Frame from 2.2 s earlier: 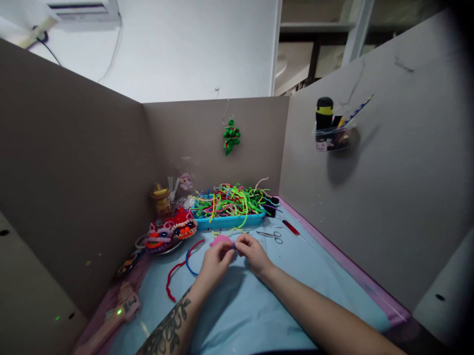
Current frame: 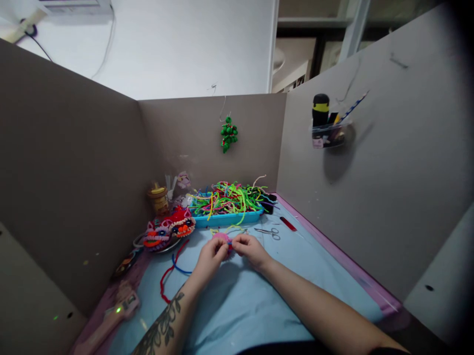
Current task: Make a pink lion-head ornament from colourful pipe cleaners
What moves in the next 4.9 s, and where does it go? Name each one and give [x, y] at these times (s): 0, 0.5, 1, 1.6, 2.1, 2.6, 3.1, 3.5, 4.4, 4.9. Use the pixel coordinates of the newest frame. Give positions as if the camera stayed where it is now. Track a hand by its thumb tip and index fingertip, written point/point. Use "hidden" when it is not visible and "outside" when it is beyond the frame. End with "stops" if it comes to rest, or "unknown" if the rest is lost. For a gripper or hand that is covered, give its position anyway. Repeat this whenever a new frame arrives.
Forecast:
blue pipe cleaner: [179, 269] [179, 270] [174, 271] [181, 265] [183, 270] [179, 269] [178, 273] [175, 275] [179, 272] [183, 280]
red pipe cleaner: [165, 273] [166, 273] [163, 273] [165, 270] [161, 271] [166, 273] [165, 276] [163, 275] [163, 276] [159, 281]

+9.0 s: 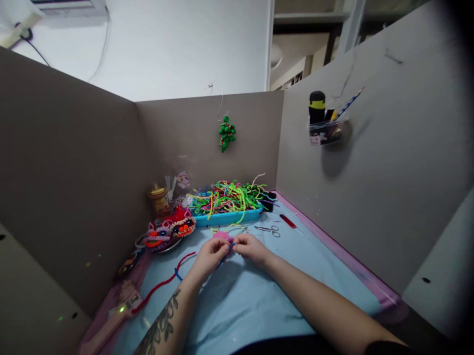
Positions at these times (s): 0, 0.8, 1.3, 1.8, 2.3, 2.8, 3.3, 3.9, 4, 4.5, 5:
blue pipe cleaner: [180, 278] [212, 276] [213, 271] [198, 267] [153, 275] [155, 273] [186, 270] [180, 277] [181, 277] [192, 256] [228, 209]
red pipe cleaner: [164, 283] [165, 285] [166, 285] [163, 279] [137, 310] [134, 311] [139, 308] [163, 283] stops
small metal scissors: [269, 230] [269, 230] [261, 228] [267, 228] [267, 229] [267, 233] [266, 228] [242, 235] [243, 236] [238, 241] [241, 231]
left hand: [233, 246]/[231, 250] [232, 245]/[229, 253] [227, 242]/[226, 250] [216, 239]/[213, 247] [208, 251]/[207, 254] [212, 249]/[208, 252] [213, 251]/[210, 255] [230, 247]/[228, 254] [229, 248]/[229, 253] [236, 259]/[240, 257] [229, 246]/[231, 246]
right hand: [233, 249]/[238, 249] [231, 246]/[237, 248] [257, 219]/[256, 221] [275, 234]/[274, 231] [273, 235]/[275, 233] [274, 239]/[276, 238] [274, 232]/[273, 231] [234, 245]/[233, 241] [234, 246]/[234, 243] [240, 252]/[242, 256] [234, 240]/[238, 245]

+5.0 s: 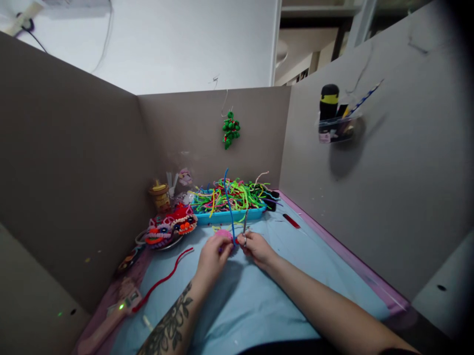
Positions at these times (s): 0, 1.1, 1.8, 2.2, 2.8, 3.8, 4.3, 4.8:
blue pipe cleaner: [230, 207] [248, 207] [264, 214] [265, 224] [243, 221] [264, 231] [241, 224] [249, 233]
small metal scissors: [244, 230] [248, 232] [251, 236] [250, 240] [235, 250] stops
left hand: [231, 245]/[233, 245] [238, 250]/[234, 255] [236, 246]/[234, 241] [234, 241]/[233, 238] [220, 234]/[216, 231] [225, 245]/[224, 243] stops
right hand: [236, 239]/[240, 244] [236, 243]/[237, 243] [237, 239]/[238, 239] [236, 241]/[236, 241] [232, 265]/[238, 264] [233, 270]/[238, 271] [233, 266]/[241, 271] unknown

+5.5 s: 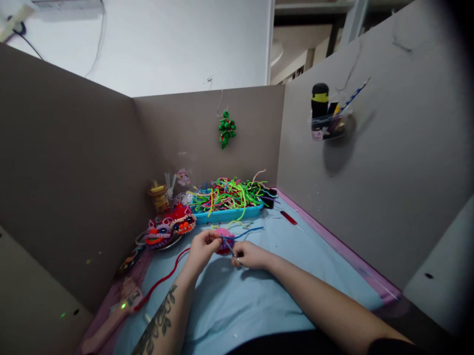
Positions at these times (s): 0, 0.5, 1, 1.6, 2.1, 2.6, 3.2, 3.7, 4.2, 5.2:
pink pipe-cleaner lion head: [224, 242] [224, 242] [224, 242] [224, 242] [224, 242] [227, 237] [232, 234] [229, 237] stops
blue pipe cleaner: [246, 232] [246, 229] [217, 225] [221, 225] [223, 227] [244, 224] [263, 224] [276, 225] [269, 226] [270, 241]
small metal scissors: [233, 252] [234, 253] [241, 242] [257, 224] [268, 229] stops
left hand: [223, 240]/[221, 239] [225, 243]/[224, 242] [208, 228]/[204, 227] [212, 229]/[209, 229] [213, 230]/[209, 229] [217, 232]/[213, 231] [230, 246]/[231, 247] [228, 252]/[234, 254] [231, 256]/[234, 258] [231, 245]/[232, 245]
right hand: [232, 264]/[238, 264] [231, 264]/[237, 266] [241, 254]/[235, 250] [262, 232]/[253, 223] [238, 244]/[232, 238] [238, 242]/[227, 231] [237, 241]/[230, 242] [236, 245]/[232, 248] [234, 244]/[234, 250] [234, 241]/[234, 245]

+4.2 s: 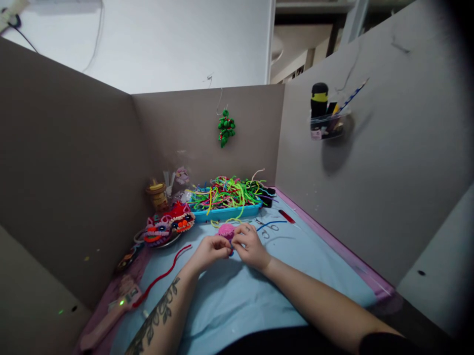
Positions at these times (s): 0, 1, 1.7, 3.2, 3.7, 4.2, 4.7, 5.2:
blue pipe cleaner: [267, 224] [268, 239] [273, 238] [280, 245] [278, 246] [283, 251] [284, 254] [280, 252]
left hand: [229, 253]/[232, 255] [229, 243]/[230, 243] [228, 241]/[229, 241] [228, 246]/[231, 249] [227, 246]/[230, 248] [228, 245]/[230, 247] [228, 243]/[232, 241] [227, 245]/[229, 249]

